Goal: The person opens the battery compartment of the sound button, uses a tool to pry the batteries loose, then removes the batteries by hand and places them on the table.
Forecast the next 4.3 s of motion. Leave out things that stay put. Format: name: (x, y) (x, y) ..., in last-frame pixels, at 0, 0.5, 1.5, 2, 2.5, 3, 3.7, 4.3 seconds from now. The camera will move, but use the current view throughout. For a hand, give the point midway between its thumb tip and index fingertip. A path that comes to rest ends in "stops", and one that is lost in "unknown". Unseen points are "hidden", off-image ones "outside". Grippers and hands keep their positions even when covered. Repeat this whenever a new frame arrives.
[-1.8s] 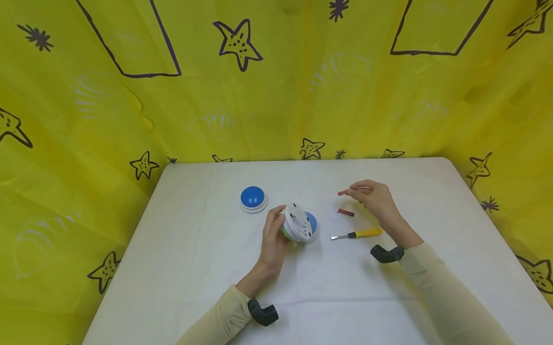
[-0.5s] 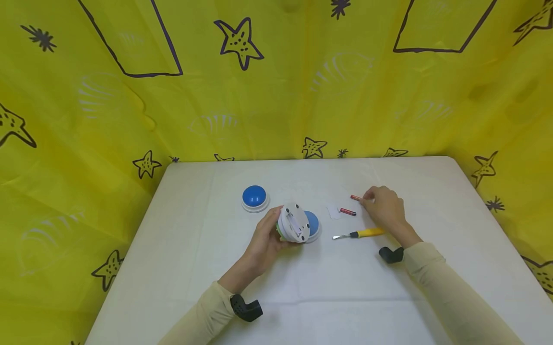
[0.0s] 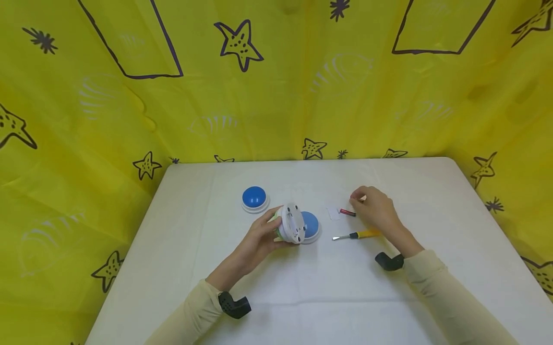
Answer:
green sound button: (290, 223) (274, 223) (254, 225) (241, 227) (234, 227) (233, 228) (231, 224) (229, 229)
left hand: (289, 213) (281, 216) (259, 224) (246, 224) (239, 225) (239, 224) (242, 221) (272, 217)
right hand: (356, 201) (340, 200) (306, 225) (302, 227) (301, 227) (302, 226) (319, 209) (325, 204)

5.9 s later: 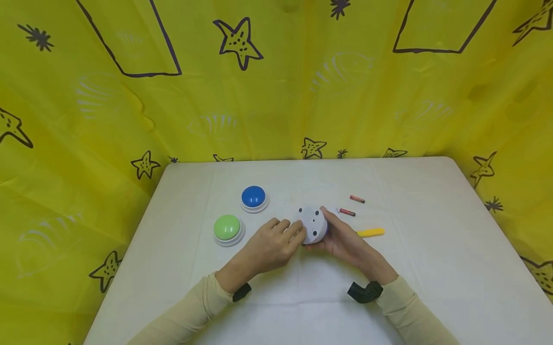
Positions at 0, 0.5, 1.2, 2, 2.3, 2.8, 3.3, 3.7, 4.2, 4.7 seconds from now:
light blue sound button: (312, 224) (312, 224) (313, 226) (312, 229) (311, 229) (310, 231) (309, 232) (310, 232) (315, 233) (336, 239)
white battery cover: (306, 232) (306, 232) (307, 232) (306, 230) (305, 226) (303, 227) (301, 227) (302, 228) (292, 219) (289, 225)
red battery: hidden hidden hidden hidden (304, 238) (304, 240) (303, 239) (304, 239) (311, 241) (331, 247)
left hand: (303, 234) (304, 233) (306, 236) (300, 230) (299, 228) (299, 226) (298, 223) (300, 227) (291, 217) (290, 221)
right hand: (318, 210) (318, 209) (320, 211) (321, 213) (320, 214) (319, 216) (319, 218) (318, 217) (326, 217) (348, 221)

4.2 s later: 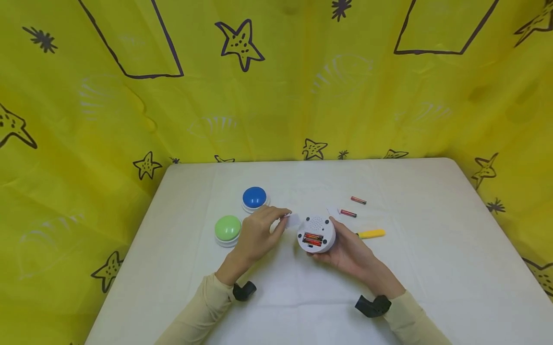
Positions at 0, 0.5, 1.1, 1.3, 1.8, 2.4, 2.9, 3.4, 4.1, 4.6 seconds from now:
light blue sound button: (316, 234) (337, 240) (370, 242) (379, 240) (402, 237) (414, 238) (417, 238) (403, 238) (369, 231) (350, 228)
white battery cover: (293, 219) (290, 226) (290, 232) stops
yellow-handled screwdriver: (365, 235) (365, 235) (365, 235) (365, 235) (365, 235) (368, 235) (376, 233) (361, 217) (327, 199) (308, 204)
red battery: (312, 241) (332, 248) (364, 251) (373, 247) (393, 242) (404, 243) (408, 243) (395, 244) (362, 238) (346, 235)
left hand: (292, 218) (291, 222) (290, 227) (290, 227) (326, 225) (374, 235) (379, 234) (367, 216) (326, 188) (302, 195)
right hand: (327, 218) (349, 222) (384, 231) (394, 230) (417, 227) (429, 229) (433, 229) (419, 230) (383, 219) (359, 214)

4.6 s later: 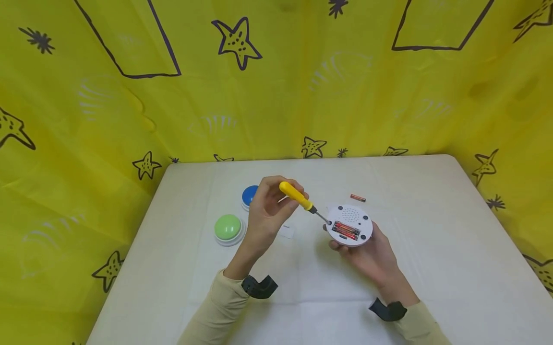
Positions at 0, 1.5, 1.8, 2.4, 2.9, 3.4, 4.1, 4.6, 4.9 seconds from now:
light blue sound button: (349, 226) (331, 231) (331, 230) (331, 230) (334, 226) stops
yellow-handled screwdriver: (303, 201) (291, 214) (291, 216) (290, 219) (288, 219) (287, 221) (288, 221) (290, 219) (294, 226)
red battery: (345, 233) (327, 240) (328, 238) (327, 240) (331, 235) (331, 234) (329, 236) (327, 233) (326, 228)
left hand: (300, 193) (289, 218) (283, 220) (286, 222) (280, 220) (284, 225) (284, 226) (284, 226) (289, 232)
right hand: (358, 212) (342, 216) (342, 215) (340, 213) (344, 213) (345, 213) (347, 214) (349, 216) (351, 217)

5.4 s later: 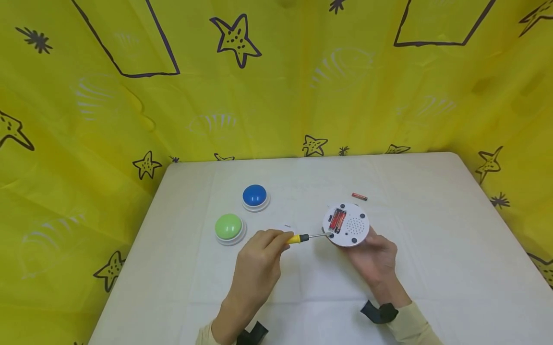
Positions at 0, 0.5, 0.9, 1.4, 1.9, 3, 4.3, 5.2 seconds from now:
light blue sound button: (342, 226) (345, 226) (344, 225) (348, 222) (353, 220) (357, 218) (358, 222) (351, 225)
yellow-handled screwdriver: (297, 239) (302, 236) (305, 235) (310, 242) (316, 247) (302, 249) (299, 248) (297, 248)
red battery: (331, 224) (335, 220) (333, 220) (338, 216) (343, 213) (347, 212) (346, 217) (339, 223)
left hand: (294, 241) (297, 239) (299, 236) (308, 248) (316, 254) (302, 253) (299, 250) (294, 245)

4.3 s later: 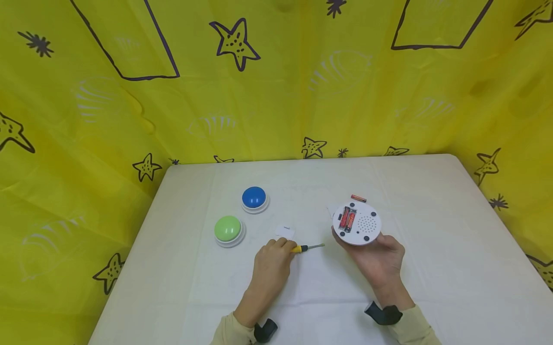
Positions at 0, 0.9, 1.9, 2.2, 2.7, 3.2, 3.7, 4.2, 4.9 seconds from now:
light blue sound button: (357, 223) (350, 227) (339, 232) (335, 236) (333, 237) (340, 235) (357, 238) stops
red battery: (345, 218) (337, 225) (328, 236) (327, 240) (324, 241) (320, 233) (318, 216) (318, 204) (313, 210)
left hand: (298, 251) (293, 246) (321, 230) (322, 237) (319, 237) (317, 231) (317, 216) (318, 205) (313, 211)
right hand: (373, 215) (366, 218) (354, 221) (349, 225) (346, 226) (353, 223) (371, 227) stops

